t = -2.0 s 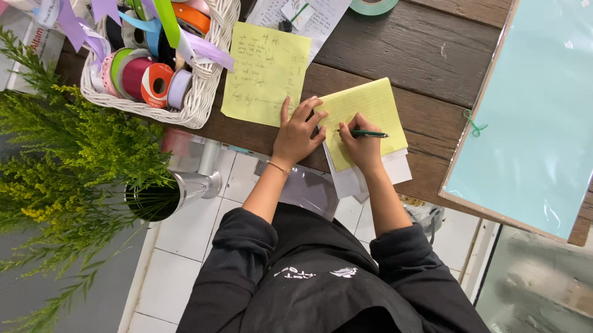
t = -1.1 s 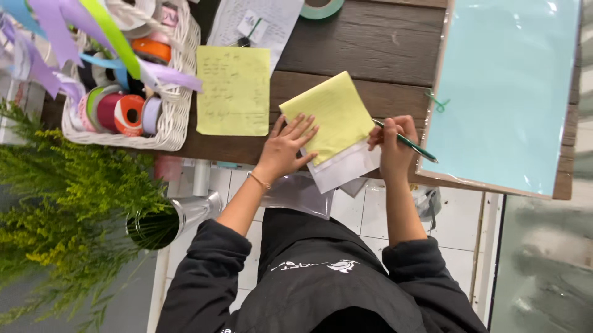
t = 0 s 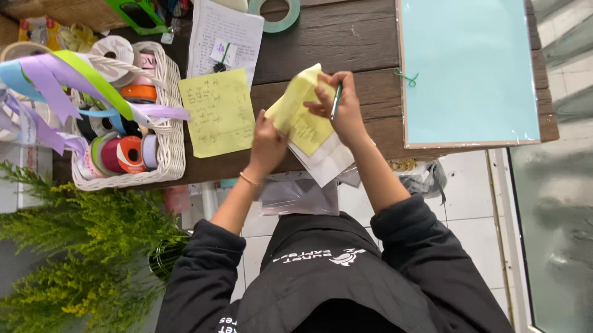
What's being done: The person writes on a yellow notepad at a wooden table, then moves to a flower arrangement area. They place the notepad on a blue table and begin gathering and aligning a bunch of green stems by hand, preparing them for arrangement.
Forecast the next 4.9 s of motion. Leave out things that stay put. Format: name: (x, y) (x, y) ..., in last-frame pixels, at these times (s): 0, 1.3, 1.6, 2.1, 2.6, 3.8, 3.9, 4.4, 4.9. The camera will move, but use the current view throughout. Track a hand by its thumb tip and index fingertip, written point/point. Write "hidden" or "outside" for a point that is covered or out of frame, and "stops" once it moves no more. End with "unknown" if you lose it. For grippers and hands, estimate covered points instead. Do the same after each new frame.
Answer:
green pen: (336, 101) (354, 127) (353, 125) (333, 136) (344, 132) (338, 122) (340, 122) (336, 129) (341, 141)
yellow paper sheet: (296, 97) (317, 117) (323, 121) (322, 124) (320, 121) (320, 120) (323, 120) (321, 117) (323, 126)
yellow notepad with white pages: (313, 130) (320, 128) (326, 131) (325, 133) (323, 129) (324, 128) (326, 128) (326, 125) (326, 122)
left hand: (288, 130)/(280, 118) (313, 80)/(322, 74) (333, 78)/(329, 77) (330, 82)/(331, 78) (313, 93)/(314, 71) (311, 99)/(313, 73) (309, 101)/(311, 78) stops
right hand: (318, 87)/(330, 82) (349, 118)/(362, 114) (349, 119)/(362, 113) (345, 122)/(347, 129) (347, 117)/(354, 124) (330, 133)/(350, 130) (333, 133)/(352, 129) (330, 138)/(349, 135) (338, 149)/(358, 147)

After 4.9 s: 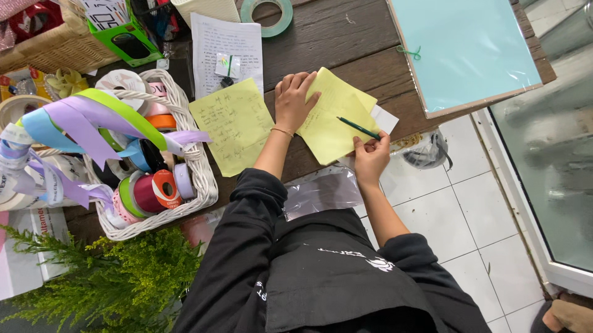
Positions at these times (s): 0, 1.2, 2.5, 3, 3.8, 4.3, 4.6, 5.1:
green pen: (359, 129) (438, 184) outside outside outside outside outside outside
yellow paper sheet: (337, 118) (424, 167) outside outside outside outside outside outside
yellow notepad with white pages: (341, 113) (355, 114) hidden hidden hidden hidden hidden hidden
left hand: (318, 95)/(315, 75) (384, 164)/(393, 149) outside outside outside outside outside outside
right hand: (358, 137)/(377, 130) (438, 186)/(465, 186) outside outside outside outside outside outside

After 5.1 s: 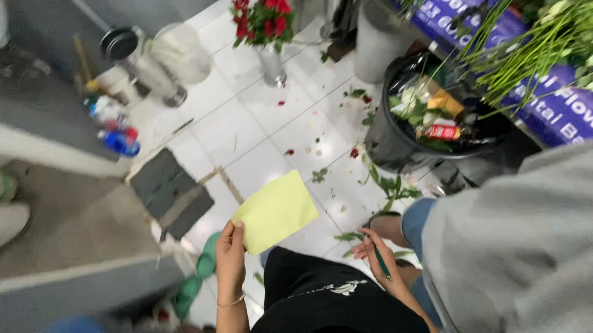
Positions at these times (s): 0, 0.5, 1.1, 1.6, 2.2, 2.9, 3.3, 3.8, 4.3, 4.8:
green pen: (380, 259) (311, 137) outside outside outside outside outside outside stops
yellow paper sheet: (275, 211) (212, 64) outside outside outside outside outside outside outside outside
left hand: (239, 223)/(251, 215) (181, 67)/(188, 63) outside outside outside outside outside outside outside outside
right hand: (364, 238)/(357, 228) (303, 115)/(312, 115) outside outside outside outside outside outside outside outside

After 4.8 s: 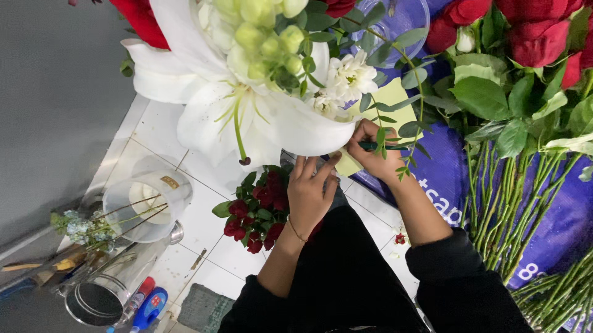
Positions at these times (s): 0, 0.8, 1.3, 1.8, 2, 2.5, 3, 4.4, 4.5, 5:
green pen: (380, 146) (387, 142) (386, 142) (384, 141) (384, 141) (386, 140) (389, 141) (402, 137) (385, 129) (389, 132)
yellow paper sheet: (380, 124) (378, 125) (376, 126) (374, 127) (373, 127) (374, 127) (375, 128) (374, 127) (373, 130) (378, 140)
left hand: (329, 171)/(339, 156) (328, 171)/(340, 156) (326, 172)/(340, 156) (325, 171)/(339, 154) (325, 172)/(339, 155) (324, 171)/(340, 155) (326, 173)/(340, 156) (326, 169)/(341, 153) (327, 174)/(342, 153) (306, 295)/(317, 274)
right hand: (345, 141)/(353, 144) (358, 132)/(363, 143) (351, 135)/(358, 144) (388, 120)/(367, 114) (386, 120)/(363, 119) (388, 118)/(372, 115) (391, 117)/(386, 129) (377, 141)/(398, 150) (379, 147)/(393, 146) (412, 227)/(434, 216)

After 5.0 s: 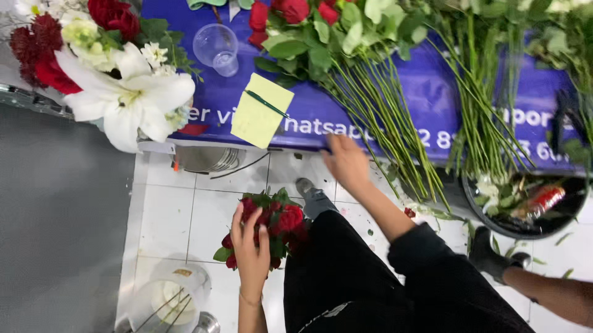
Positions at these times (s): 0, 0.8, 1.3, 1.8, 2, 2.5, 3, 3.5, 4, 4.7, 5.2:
bunch of pink roses: (473, 79) (473, 79) (473, 79) (474, 63) (472, 65) (476, 61) (480, 62) (480, 62) (483, 61) (483, 61) (472, 62)
left hand: (262, 228)/(263, 211) (339, 237)/(341, 219) (506, 131)/(458, 119) (464, 140)/(443, 112) (461, 141)/(440, 112) (498, 126)/(479, 86) (479, 134)/(487, 93) (477, 135)/(480, 99) (475, 135)/(479, 102) (473, 131)/(475, 119) (463, 136)/(463, 130)
right hand: (323, 152)/(329, 136) (417, 172)/(439, 154) (498, 135)/(503, 123) (494, 134)/(490, 129) (477, 132)/(480, 125) (483, 130)/(485, 129) (481, 125)/(493, 122) (493, 124)/(506, 112) (487, 124)/(495, 119) (487, 125)/(490, 115) (467, 126)/(484, 114)

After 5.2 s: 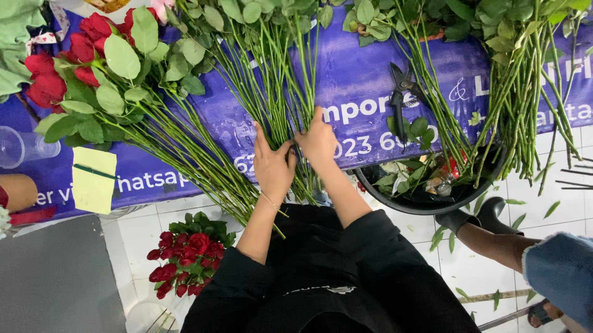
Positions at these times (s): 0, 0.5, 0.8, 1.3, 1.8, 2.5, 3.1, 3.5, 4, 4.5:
left hand: (289, 151)/(291, 144) (290, 147)/(261, 117) (287, 145)/(244, 118) (285, 144)/(243, 117) (280, 144)/(245, 121) (273, 154)/(252, 127) (285, 150)/(252, 125) (282, 149)/(246, 129) (285, 147)/(251, 130) (282, 151)/(252, 129)
right hand: (297, 137)/(315, 116) (303, 131)/(314, 114) (299, 131)/(307, 113) (297, 134)/(307, 111) (304, 135)/(305, 112) (297, 131)/(309, 104) (285, 134)/(297, 119) (294, 134)/(319, 113) (301, 133)/(311, 116) (292, 139)/(301, 118)

